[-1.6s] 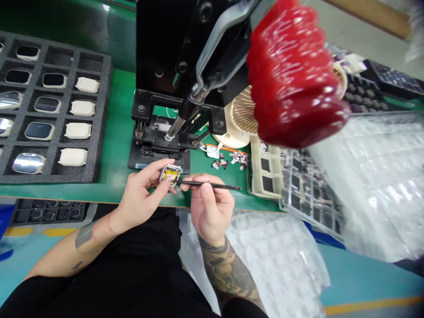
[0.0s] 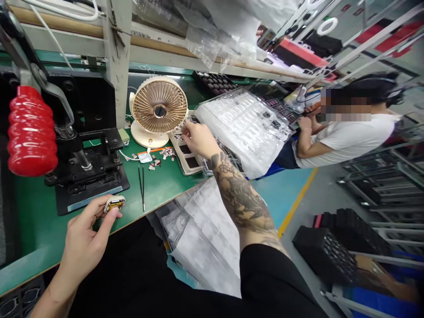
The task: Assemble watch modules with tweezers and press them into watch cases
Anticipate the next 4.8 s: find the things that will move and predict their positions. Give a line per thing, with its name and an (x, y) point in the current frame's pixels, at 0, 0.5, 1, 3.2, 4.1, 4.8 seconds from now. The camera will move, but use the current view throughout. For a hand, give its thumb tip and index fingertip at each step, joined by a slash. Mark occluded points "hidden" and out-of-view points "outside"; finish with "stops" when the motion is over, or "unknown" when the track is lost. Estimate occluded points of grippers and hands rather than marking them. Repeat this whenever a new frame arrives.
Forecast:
press lever with red handle: (32, 133) (32, 133) (32, 133) (32, 133) (32, 133) (70, 130)
watch module with yellow battery: (115, 204) (112, 206) (110, 206) (103, 200) (105, 201) (95, 198)
cream watch back cover: hidden hidden hidden (252, 209) (104, 199) (94, 195)
left hand: (117, 210)/(115, 198) (117, 210)/(118, 200) (118, 207)/(122, 199) (114, 205)/(100, 185) (102, 205)/(104, 189) (107, 205)/(88, 196)
right hand: (185, 137)/(181, 135) (191, 132)/(187, 129) (120, 200)/(111, 201) (258, 211)/(258, 202) (109, 202)/(105, 196) unknown

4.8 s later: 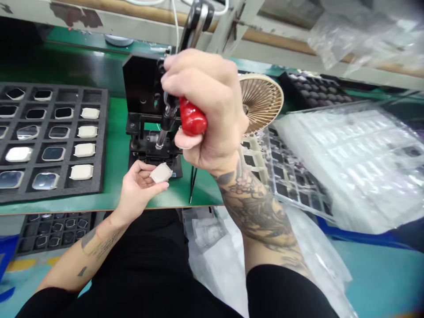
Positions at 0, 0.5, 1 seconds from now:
watch module with yellow battery: (161, 175) (137, 183) (155, 161)
cream watch back cover: (161, 172) (136, 181) (154, 159)
closed cream watch case: hidden (155, 153) (173, 166)
left hand: (171, 184)/(155, 171) (141, 190)/(136, 175) (150, 165)/(154, 156)
right hand: (209, 141)/(167, 66) (163, 168)/(152, 157) (178, 173)/(168, 156)

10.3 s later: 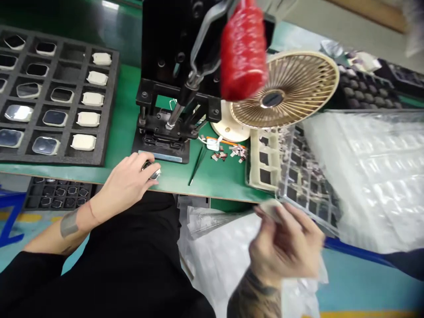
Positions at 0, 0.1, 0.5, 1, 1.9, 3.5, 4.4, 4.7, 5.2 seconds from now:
black tweezers: (196, 165) (196, 165) (196, 165) (196, 165) (191, 172) (318, 200) (199, 160) stops
watch module with yellow battery: (152, 170) (148, 170) (130, 149) (146, 150) (148, 153) (145, 155) (143, 151) stops
cream watch back cover: (270, 210) (250, 201) (168, 162) (161, 172) (161, 172) (161, 172) (171, 164) (174, 161) (144, 148)
left hand: (155, 178)/(159, 169) (153, 174)/(156, 167) (136, 148)/(141, 138) (151, 153)/(151, 144) (154, 156)/(154, 142) (151, 161)/(148, 152) (148, 151)/(145, 141) (146, 152)/(146, 137) (144, 155)/(148, 136)

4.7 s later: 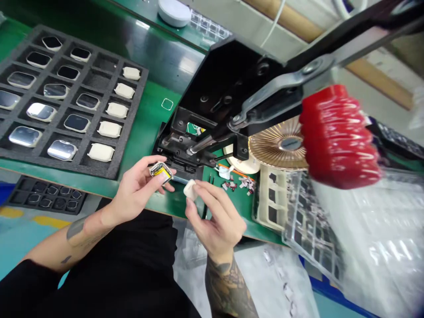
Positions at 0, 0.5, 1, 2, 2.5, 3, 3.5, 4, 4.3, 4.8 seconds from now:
press lever with red handle: (339, 137) (339, 137) (339, 137) (339, 137) (339, 137) (339, 137) (339, 137) (339, 137) (339, 137) (303, 128)
watch module with yellow battery: (160, 171) (162, 173) (169, 180) (166, 188) (150, 178) (150, 178) (152, 180) (167, 182) (164, 182) (160, 182)
cream watch back cover: (191, 189) (163, 170) (170, 177) (175, 190) (158, 179) (157, 179) (157, 180) (169, 180) (165, 180) (161, 182)
left hand: (166, 177)/(166, 159) (164, 179)/(169, 159) (167, 187)/(172, 169) (184, 201)/(181, 186) (177, 192)/(172, 172) (172, 190)/(169, 169) (172, 189)/(169, 178) (180, 187)/(176, 181) (177, 184)/(175, 179) (174, 191)/(170, 174)
right hand: (188, 198)/(190, 187) (163, 184)/(162, 172) (175, 184)/(174, 174) (231, 224)/(233, 202) (281, 177)/(275, 170) unknown

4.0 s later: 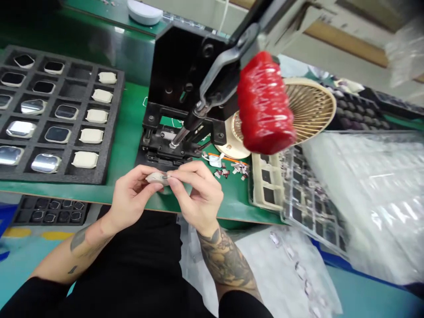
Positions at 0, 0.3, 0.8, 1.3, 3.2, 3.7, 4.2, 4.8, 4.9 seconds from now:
black tweezers: (202, 182) (202, 182) (202, 182) (202, 182) (202, 182) (202, 182) (212, 197) (215, 199) (216, 201)
press lever with red handle: (265, 104) (265, 104) (252, 103) hidden hidden (290, 98) stops
watch module with yellow battery: hidden hidden hidden (162, 151) (86, 76) (81, 74) stops
cream watch back cover: hidden hidden hidden (162, 149) (86, 74) (81, 73) stops
watch module with yellow battery: (158, 179) (156, 179) (151, 180) (151, 182) (175, 151) hidden hidden hidden hidden
cream watch back cover: (158, 177) (156, 178) (152, 179) (150, 181) (174, 149) hidden hidden hidden hidden
watch module with yellow battery: (66, 112) (66, 112) (66, 112) (66, 112) (66, 112) hidden hidden (171, 180) (171, 181)
left hand: (165, 182)/(161, 176) (162, 179)/(161, 174) (158, 186)/(154, 171) (151, 190)/(155, 169) (84, 74)/(83, 68) unknown
right hand: (171, 178)/(167, 175) (153, 193)/(154, 169) (212, 152)/(218, 102) (201, 170)/(191, 153) unknown

